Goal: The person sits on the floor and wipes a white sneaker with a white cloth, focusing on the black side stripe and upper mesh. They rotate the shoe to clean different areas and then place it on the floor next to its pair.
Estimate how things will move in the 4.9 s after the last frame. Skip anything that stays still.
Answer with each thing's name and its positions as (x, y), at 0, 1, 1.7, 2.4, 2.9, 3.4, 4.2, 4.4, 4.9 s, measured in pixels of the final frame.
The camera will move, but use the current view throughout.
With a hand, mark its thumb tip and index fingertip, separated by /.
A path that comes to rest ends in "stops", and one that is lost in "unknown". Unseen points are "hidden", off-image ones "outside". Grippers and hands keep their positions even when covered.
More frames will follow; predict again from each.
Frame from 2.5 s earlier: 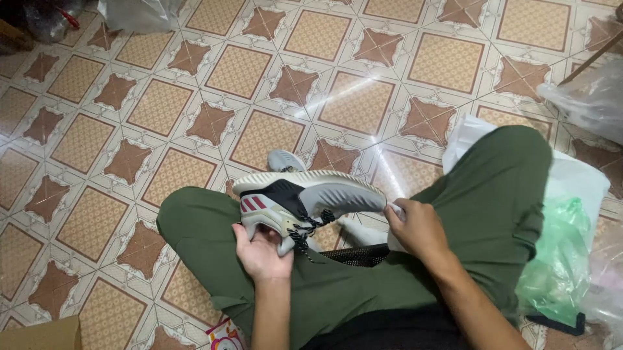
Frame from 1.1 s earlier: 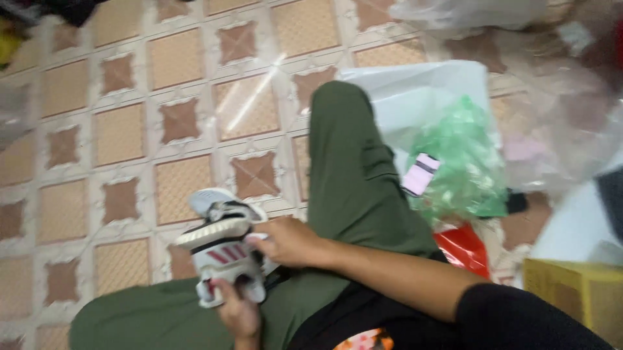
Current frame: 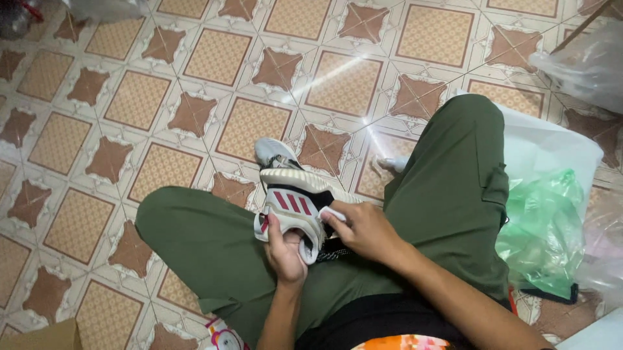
small white cloth: (332, 215) (334, 220) (336, 220) (346, 204) (345, 204) (346, 204) (350, 197) (353, 193) (355, 196)
left hand: (270, 215)/(280, 201) (285, 209)/(286, 198) (286, 207)/(292, 203) (289, 206)/(294, 201) (296, 207)/(294, 198) (298, 205)/(292, 194) (299, 208)/(295, 195) (294, 204)/(292, 197) (257, 207)/(274, 197)
right hand: (326, 216)/(330, 221) (329, 223)/(332, 225) (332, 221)/(338, 224) (343, 206)/(349, 208) (344, 208)/(352, 209) (343, 207)/(350, 209) (344, 198)/(351, 202) (347, 193)/(352, 198) (345, 193)/(350, 201)

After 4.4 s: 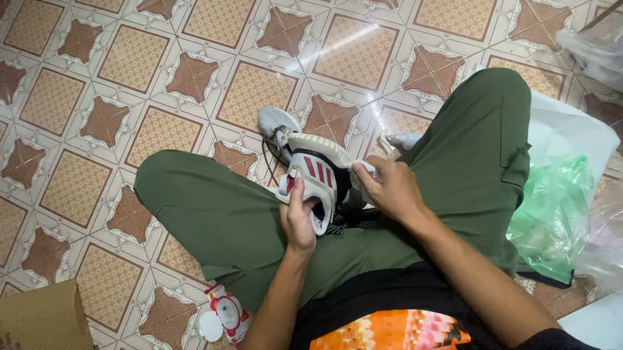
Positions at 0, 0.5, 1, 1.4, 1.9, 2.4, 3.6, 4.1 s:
small white cloth: (363, 169) (366, 172) (351, 183) (353, 182) (353, 181) (352, 185) (351, 181) (354, 178)
left hand: (302, 178)/(299, 170) (263, 180)/(280, 170) (269, 183)/(282, 169) (277, 182)/(289, 170) (274, 182)/(290, 171) (275, 181)/(289, 171) (279, 178)/(292, 170) (284, 180)/(294, 172)
right hand: (357, 168)/(362, 175) (356, 169)/(360, 177) (346, 183)/(354, 186) (349, 182)/(357, 185) (349, 181)/(356, 184) (347, 186)/(354, 188) (341, 182)/(346, 185) (346, 177)/(350, 182)

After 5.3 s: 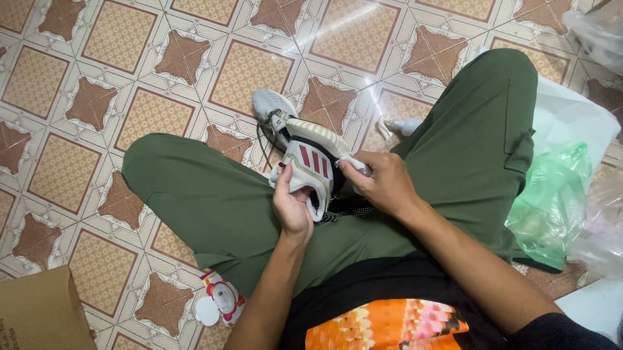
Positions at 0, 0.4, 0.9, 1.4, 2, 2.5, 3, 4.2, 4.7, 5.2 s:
white sneaker with red stripes and black side band: (315, 167) (318, 167) (318, 167) (316, 166) (315, 166) (318, 165) (321, 168) hidden hidden (287, 43)
small white cloth: (353, 165) (355, 168) (349, 178) (348, 173) (347, 176) (353, 166) (368, 162) hidden hidden hidden
left hand: (289, 164)/(299, 159) (298, 164)/(301, 161) (302, 163)/(300, 159) (299, 162)/(302, 159) (299, 159)/(299, 161) (314, 163)/(313, 152) (359, 177)/(341, 175) unknown
right hand: (346, 162)/(351, 170) (344, 167)/(349, 172) (338, 177)/(345, 184) (341, 175)/(347, 179) (343, 179)/(350, 181) (345, 170)/(352, 174) (360, 159)/(360, 165) unknown

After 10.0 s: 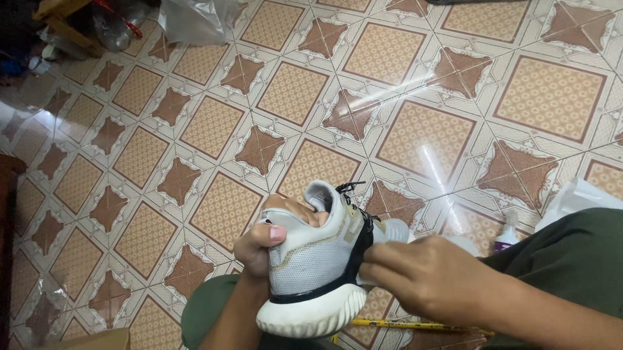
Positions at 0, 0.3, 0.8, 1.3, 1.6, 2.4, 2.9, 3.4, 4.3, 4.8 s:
small white cloth: (365, 279) (364, 285) (370, 267) (382, 234) (378, 257) (385, 232) (384, 237) (386, 222) (379, 227) (372, 252)
left hand: (278, 238)/(305, 222) (277, 240)/(302, 224) (293, 244)/(315, 228) (288, 242)/(315, 225) (283, 242)/(308, 223) (274, 240)/(302, 223) (267, 247)/(287, 228) (272, 250)/(295, 232) (296, 253)/(280, 259) (292, 249)/(277, 250)
right hand: (381, 269)/(366, 267) (377, 276)/(365, 272) (375, 264)/(366, 257) (380, 236)/(380, 226) (386, 260)/(374, 249) (387, 230)/(384, 226) (393, 239)/(381, 230) (381, 226)/(389, 222) (375, 229)/(380, 226) (367, 260)/(367, 255)

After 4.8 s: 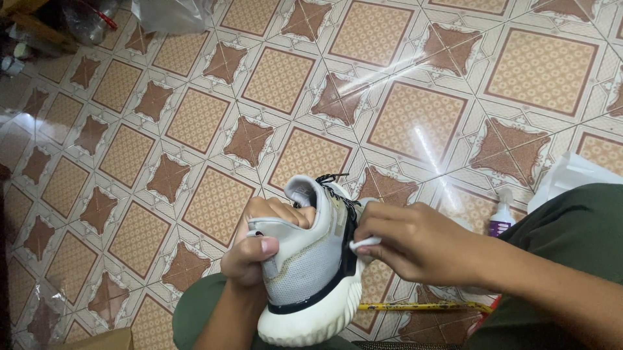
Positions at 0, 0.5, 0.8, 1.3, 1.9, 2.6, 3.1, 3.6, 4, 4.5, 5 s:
white sneaker with red stripes and black side band: (311, 259) (317, 253) (319, 252) (319, 238) (312, 226) (334, 224) (333, 228) (325, 231) (322, 230) (323, 239) (322, 243)
small white cloth: (365, 244) (363, 260) (366, 261) (364, 274) (361, 258) (403, 192) (415, 209) (418, 234) (409, 233) (416, 229) (408, 225)
left hand: (279, 249)/(265, 250) (296, 244)/(271, 251) (317, 241)/(284, 252) (339, 227)/(310, 244) (356, 198)/(337, 229) (338, 187)/(316, 229) (329, 189)/(308, 229) (305, 182)/(310, 188) (287, 182)/(295, 187) (276, 211)/(293, 213) (267, 235)/(251, 248)
right hand: (360, 253)/(360, 247) (361, 264)/(357, 263) (364, 266)/(355, 264) (364, 277)/(354, 273) (369, 262)/(355, 259) (412, 199)/(403, 196) (416, 215)/(421, 210) (418, 241)/(440, 242) (409, 246)/(420, 242) (405, 240)/(431, 240) (404, 234)/(406, 228)

